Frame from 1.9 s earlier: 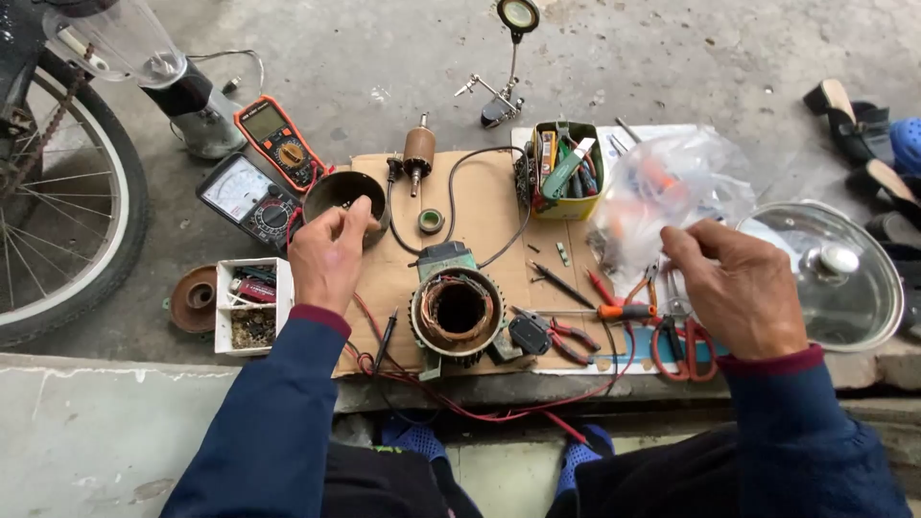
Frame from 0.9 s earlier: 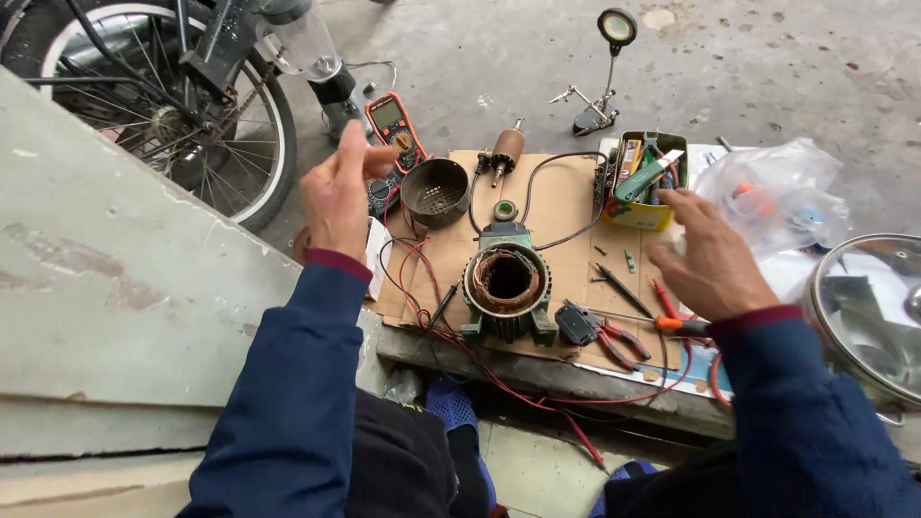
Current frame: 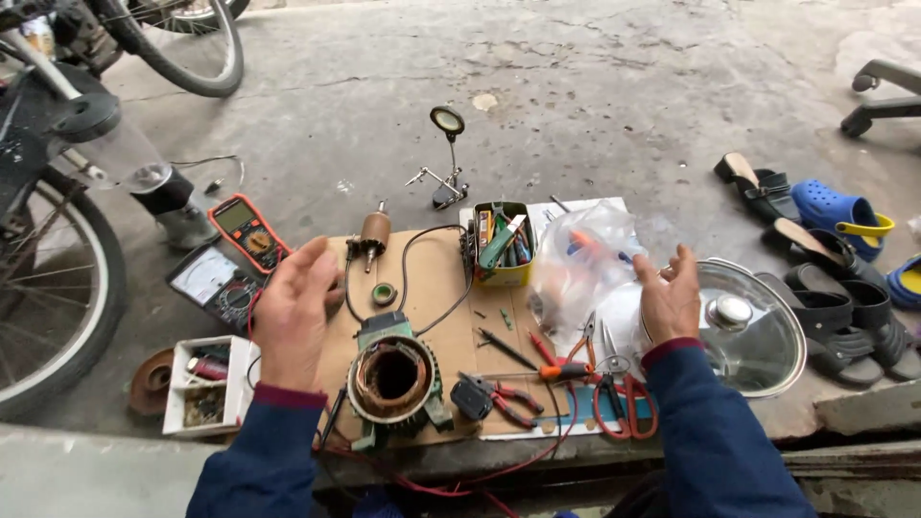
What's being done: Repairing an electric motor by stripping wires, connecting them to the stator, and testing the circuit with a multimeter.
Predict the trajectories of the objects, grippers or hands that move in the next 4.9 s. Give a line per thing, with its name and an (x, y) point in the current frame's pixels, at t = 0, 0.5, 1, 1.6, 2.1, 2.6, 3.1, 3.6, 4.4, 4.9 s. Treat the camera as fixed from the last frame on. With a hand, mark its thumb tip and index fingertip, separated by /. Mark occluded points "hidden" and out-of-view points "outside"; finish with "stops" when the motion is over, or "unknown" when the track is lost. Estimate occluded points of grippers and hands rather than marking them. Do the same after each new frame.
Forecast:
clear plastic bag: (587, 266) (565, 258) (497, 304) (531, 294) (591, 262) (618, 247) (584, 285) (615, 252) stops
black tape roll with green core: (383, 294) (383, 294) (383, 294) (383, 294) (383, 294) (383, 294) (383, 294) (383, 294) (384, 289) (420, 260)
left hand: (335, 256)/(321, 243) (284, 256)/(268, 244) (392, 292)/(381, 259) (506, 321)/(502, 323) (479, 228)/(467, 205) (452, 232)/(434, 199) (325, 223)/(302, 189) (264, 292)/(275, 286) (384, 303)/(379, 299) (428, 282)/(426, 268)
right hand: (633, 255)/(680, 249) (559, 261)/(562, 232) (497, 347)/(514, 353) (538, 312)/(542, 281) (588, 257)/(590, 256) (622, 248)/(626, 237) (569, 298)/(597, 290) (568, 265)/(605, 214) (534, 277)/(536, 266) (490, 287)/(484, 296)

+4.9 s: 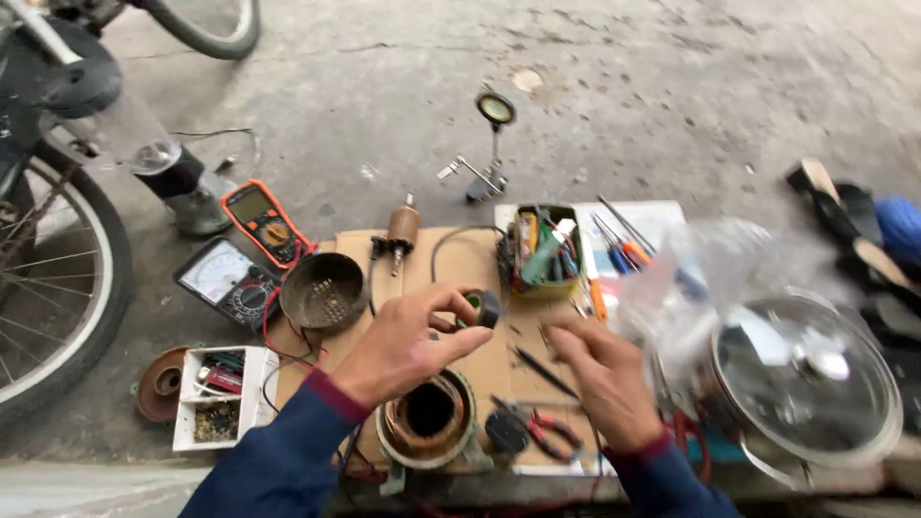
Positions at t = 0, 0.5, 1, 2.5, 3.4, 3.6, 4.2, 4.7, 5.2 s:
black tape roll with green core: (479, 308) (499, 386) (506, 398) (491, 412) (507, 419) (520, 419) (551, 435) (543, 435) (535, 435)
red-handled scissors: (682, 432) (682, 432) (682, 432) (682, 432) (682, 432) (682, 432) (682, 432) (682, 432) (660, 421)
left hand: (486, 334)/(481, 312) (507, 415)/(506, 358) (509, 429)/(532, 370) (524, 420)/(524, 399) (539, 431)/(533, 411) (559, 424)/(557, 402) (579, 443)/(574, 426) (568, 440)/(562, 439) (522, 407)/(528, 404)
right hand: (553, 334)/(543, 341) (539, 397)/(537, 421) (531, 404)/(522, 367) (545, 384)/(543, 382) (570, 380)/(571, 375) (572, 381)/(571, 377) (584, 408)/(583, 402) (729, 430)/(751, 399) (667, 454)/(685, 446)

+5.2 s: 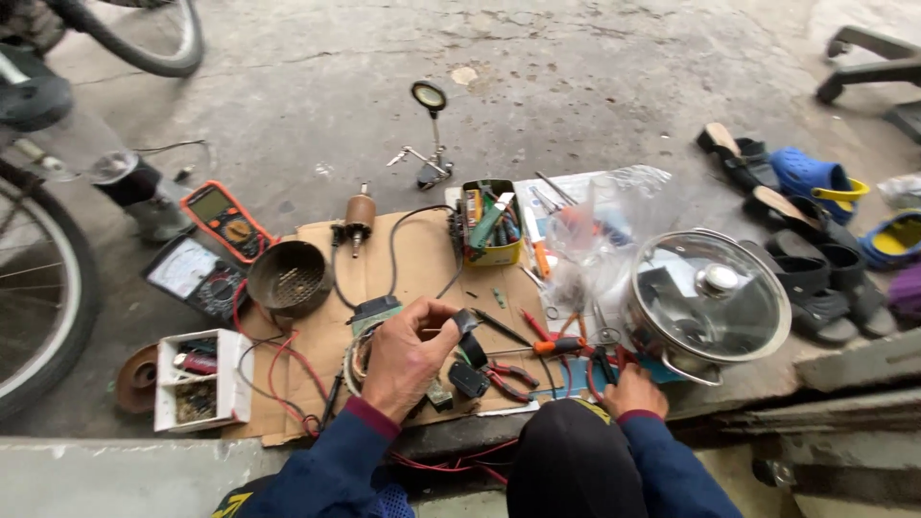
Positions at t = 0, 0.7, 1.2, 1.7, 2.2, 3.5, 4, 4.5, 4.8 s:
black tape roll with green core: (469, 345) (471, 309) (466, 288) (476, 290) (479, 297) (451, 329) stops
red-handled scissors: (604, 360) (682, 431) (490, 421) (485, 396) (481, 385) (519, 382) stops
cut strip of black tape: hidden hidden hidden hidden (440, 290) (389, 359) (397, 397) (384, 434) (389, 434)
left hand: (455, 323)/(462, 322) (426, 282)/(434, 296) (434, 282)/(445, 289) (442, 288)/(451, 297) (441, 289)/(449, 301) (372, 354)/(377, 372) (338, 408)/(376, 393) (370, 425)/(395, 427) (385, 428)/(389, 419)
right hand: (612, 385)/(628, 378) (674, 487)/(676, 431) (493, 420)/(462, 456) (506, 384)/(456, 437) (501, 372)/(457, 426) (415, 379)/(413, 361) (412, 405)/(418, 402) (400, 451)/(395, 445) (409, 451)/(401, 448)

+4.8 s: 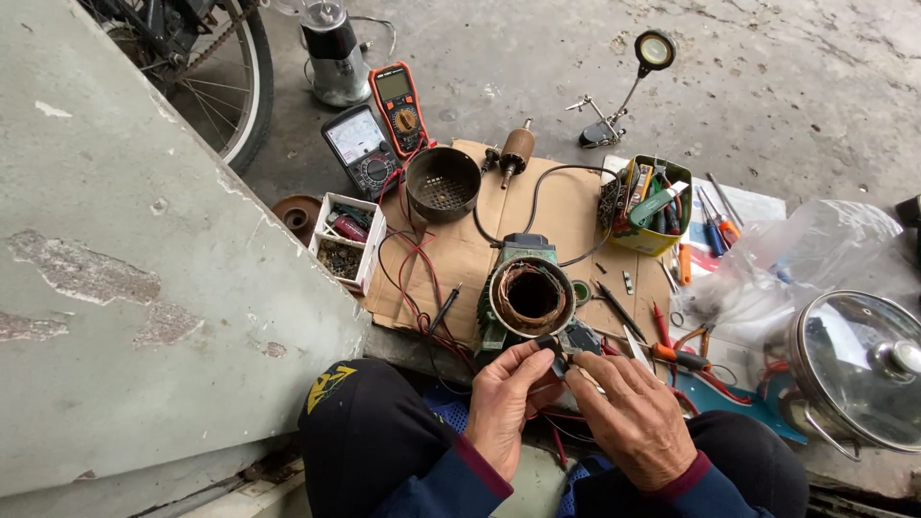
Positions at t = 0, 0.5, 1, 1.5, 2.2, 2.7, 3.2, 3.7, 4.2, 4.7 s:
cut strip of black tape: (555, 360) (548, 351) (526, 336) (521, 351) (542, 286) (519, 283) (515, 280) (513, 281) (518, 275) (523, 283)
left hand: (550, 352)/(550, 347) (532, 339)/(532, 337) (525, 346)/(525, 340) (518, 361)/(521, 357) (512, 278)/(502, 270) (505, 279)/(505, 278) (506, 280)/(504, 276) (505, 281)/(503, 277) (504, 283)/(503, 280) (519, 264)/(516, 270)
right hand: (580, 383)/(570, 377) (569, 394)/(566, 365) (595, 397)/(586, 373) (531, 367)/(528, 355) (543, 286)/(545, 294) (525, 282)/(522, 284) (515, 281)/(511, 283) (519, 280)/(515, 283) (524, 277)/(523, 277) (524, 287)/(519, 288)

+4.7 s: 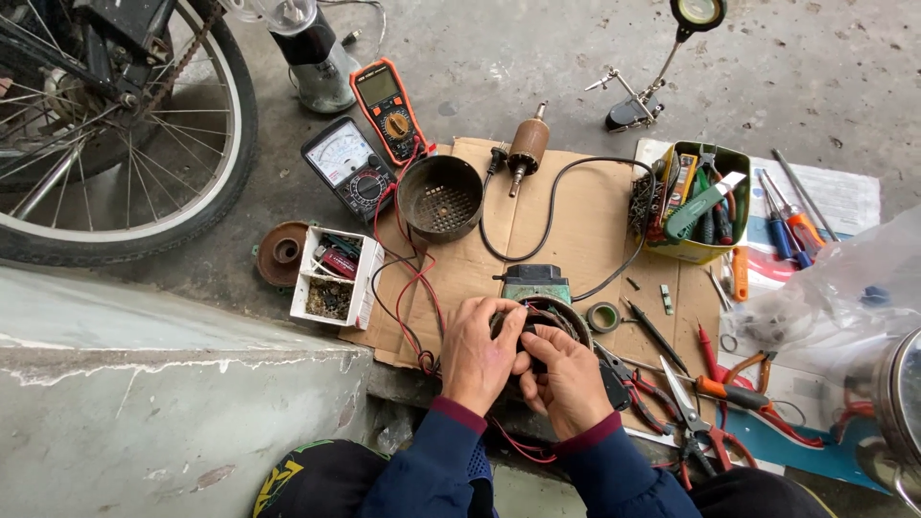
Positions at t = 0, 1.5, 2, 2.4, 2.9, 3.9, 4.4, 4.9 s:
cut strip of black tape: (525, 331) (519, 313) (556, 314) (552, 320) (539, 325) (529, 316) (526, 319) (518, 337)
left hand: (518, 312)/(517, 314) (495, 302)/(509, 304) (510, 315)/(516, 304) (509, 309)/(514, 310) (512, 310)/(512, 307) (512, 305)/(511, 313) (505, 302)/(511, 307) (505, 312)/(519, 344)
right hand: (527, 335)/(522, 335) (517, 322)/(521, 323) (557, 323)/(545, 318) (555, 325)/(542, 322) (545, 332)/(534, 323) (532, 325)/(529, 319) (529, 329)/(520, 316) (527, 341)/(533, 341)

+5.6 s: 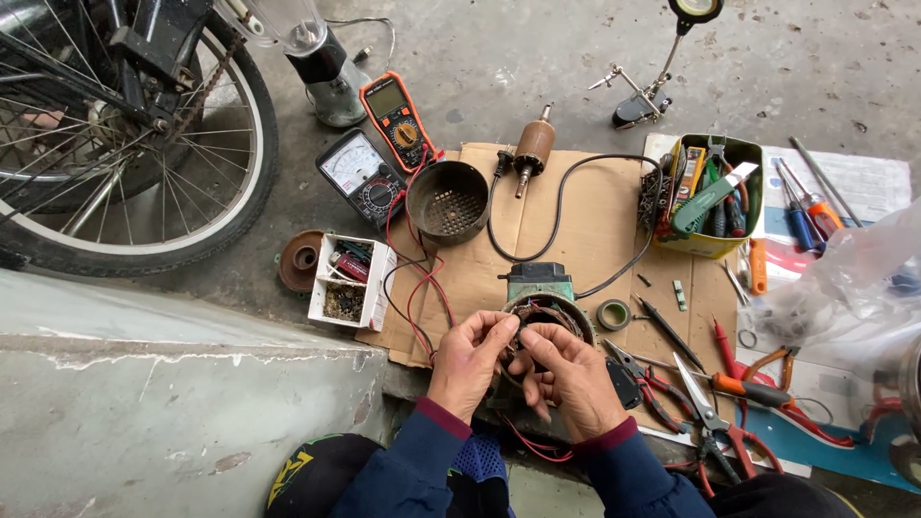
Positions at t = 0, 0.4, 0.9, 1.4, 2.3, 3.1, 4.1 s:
cut strip of black tape: (517, 334) (526, 341) (524, 334) (521, 319) stops
left hand: (513, 320)/(515, 328) (508, 318)/(510, 322) (499, 306)/(502, 304) (507, 318)/(508, 316) (503, 311)/(503, 321) (508, 302)/(509, 312) (504, 304)/(505, 314)
right hand: (525, 334)/(519, 339) (559, 310)/(520, 331) (534, 330)/(532, 338) (528, 319)/(527, 322) (520, 315)/(523, 315) stops

